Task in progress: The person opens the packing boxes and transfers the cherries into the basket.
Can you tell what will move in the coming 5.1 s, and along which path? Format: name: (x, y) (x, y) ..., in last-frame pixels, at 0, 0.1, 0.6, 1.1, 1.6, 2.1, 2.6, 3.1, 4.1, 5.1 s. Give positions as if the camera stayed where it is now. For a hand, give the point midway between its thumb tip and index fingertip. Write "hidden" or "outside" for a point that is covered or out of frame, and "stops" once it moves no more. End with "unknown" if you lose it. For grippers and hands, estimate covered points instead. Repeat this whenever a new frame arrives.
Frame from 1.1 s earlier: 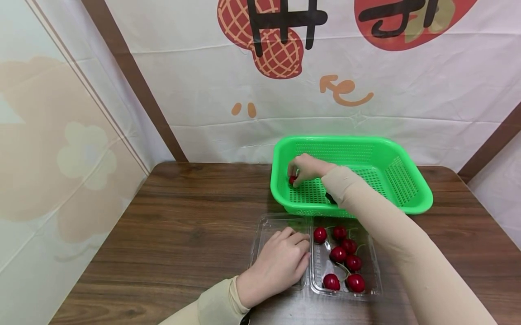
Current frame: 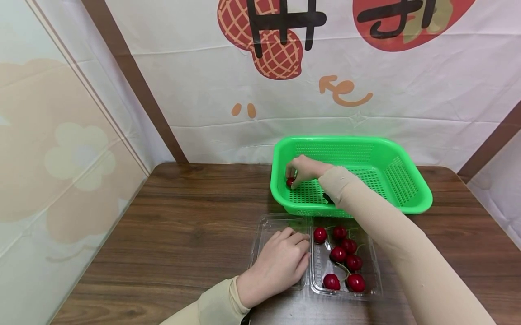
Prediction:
right hand: (278, 183) (278, 183) (278, 178) (286, 171) (294, 164) (302, 173) (309, 187) (314, 198) (325, 225) (329, 250)

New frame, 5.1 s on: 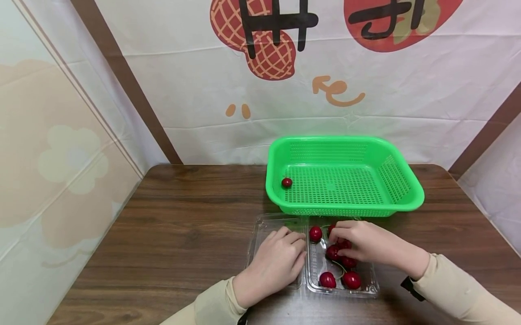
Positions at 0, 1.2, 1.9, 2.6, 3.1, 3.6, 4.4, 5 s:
red cherry: (333, 253) (331, 251) (329, 251) (328, 250) (331, 244) (334, 238) (334, 235) (336, 219)
right hand: (324, 249) (320, 253) (318, 252) (316, 251) (318, 246) (321, 242) (322, 238) (323, 223)

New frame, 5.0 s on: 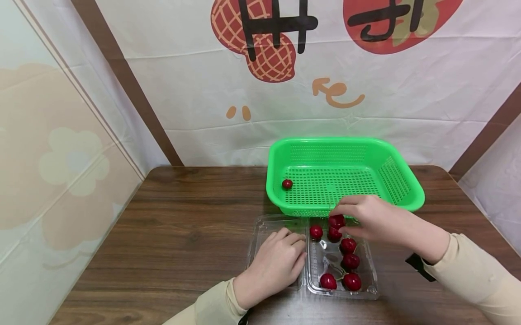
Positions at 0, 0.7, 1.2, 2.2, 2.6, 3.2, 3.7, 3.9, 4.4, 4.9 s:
red cherry: (337, 220) (338, 198) (333, 188) (323, 171) (318, 169) (314, 167) (308, 169) (307, 169) (305, 173) (300, 178)
right hand: (324, 224) (325, 205) (321, 192) (311, 175) (306, 173) (302, 170) (297, 171) (295, 172) (293, 175) (289, 180)

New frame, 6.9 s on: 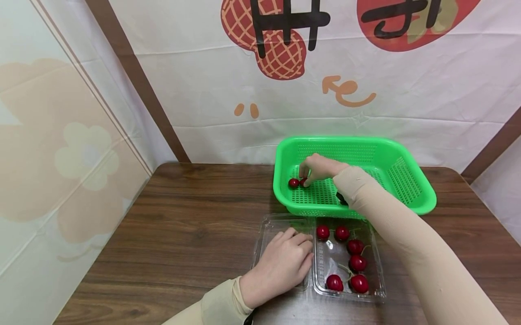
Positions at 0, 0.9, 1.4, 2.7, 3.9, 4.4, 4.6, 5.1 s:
right hand: (291, 182) (294, 171) (298, 168) (319, 177) (337, 197) (336, 212) (335, 217) (337, 232)

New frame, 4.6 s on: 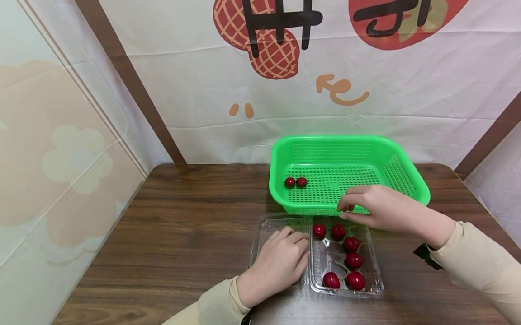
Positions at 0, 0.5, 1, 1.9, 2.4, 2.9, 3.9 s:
right hand: (330, 216) (331, 230) (332, 246) (341, 274) (342, 282) stops

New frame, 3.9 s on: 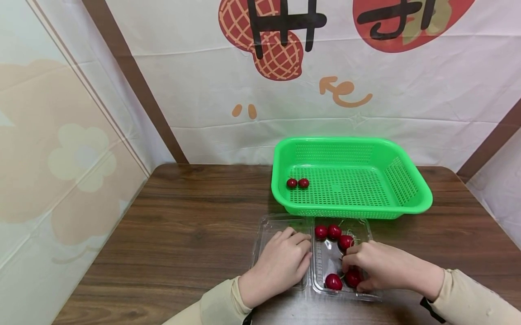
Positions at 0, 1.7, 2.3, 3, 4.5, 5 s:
red cherry: (353, 278) (354, 259) (357, 248) (358, 235) (352, 204) (348, 197)
right hand: (341, 282) (341, 262) (342, 251) (342, 239) (337, 207) (333, 201)

